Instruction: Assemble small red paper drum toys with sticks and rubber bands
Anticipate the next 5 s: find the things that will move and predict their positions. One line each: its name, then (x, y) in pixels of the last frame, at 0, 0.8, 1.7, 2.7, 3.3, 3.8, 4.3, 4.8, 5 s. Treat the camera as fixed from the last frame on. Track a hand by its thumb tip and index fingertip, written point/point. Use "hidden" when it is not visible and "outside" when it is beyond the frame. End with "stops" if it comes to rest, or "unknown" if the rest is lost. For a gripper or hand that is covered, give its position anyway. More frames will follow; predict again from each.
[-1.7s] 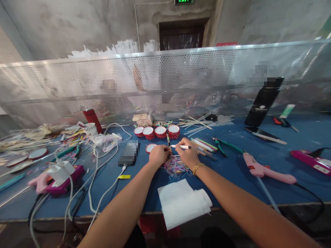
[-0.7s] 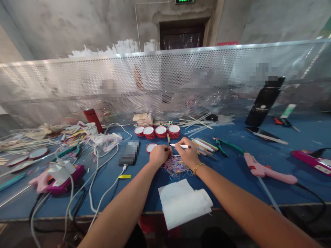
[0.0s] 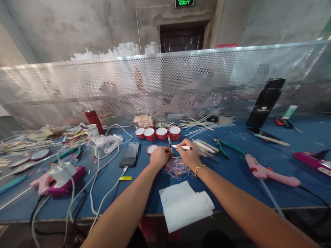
white marker pen: (182, 147) (182, 147) (183, 147) (183, 143) (187, 141) stops
left hand: (172, 153)/(171, 156) (172, 153)/(172, 156) (172, 153)/(172, 156) (174, 145)/(172, 151) (167, 147)/(163, 140) (168, 143)/(163, 138) (164, 138)/(163, 138) (165, 133)/(167, 140) (162, 131)/(162, 144)
right hand: (178, 145)/(180, 149) (179, 145)/(180, 148) (178, 145)/(180, 148) (175, 149)/(177, 142) (178, 145)/(181, 139) stops

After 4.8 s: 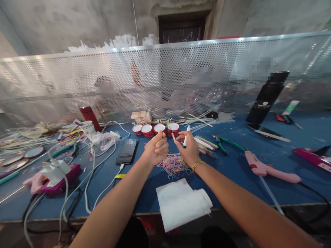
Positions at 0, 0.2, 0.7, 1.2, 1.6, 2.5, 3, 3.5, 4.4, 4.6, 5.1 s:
white marker pen: (186, 136) (186, 137) (186, 137) (186, 139) (186, 140) (181, 141) (178, 142) (179, 145) (180, 147) (179, 148) (176, 148)
flat wooden stick with colored bands: (173, 136) (173, 136) (173, 137) (173, 139) (173, 140) (162, 135) (165, 139) (166, 142) (165, 139) stops
left hand: (162, 129)/(164, 136) (158, 127)/(159, 141) (170, 140)/(160, 145) (179, 138)/(172, 145) (178, 152)/(174, 151) (167, 144)/(165, 147) (166, 150)/(165, 153) stops
right hand: (177, 141)/(179, 135) (177, 141)/(180, 135) (176, 142)/(179, 136) (177, 144)/(179, 138) (176, 143)/(179, 137) (171, 144)/(175, 139) (175, 141)/(174, 137) (175, 142)/(175, 140) (175, 145)/(177, 148) (173, 146)/(176, 149) (172, 146)/(174, 149)

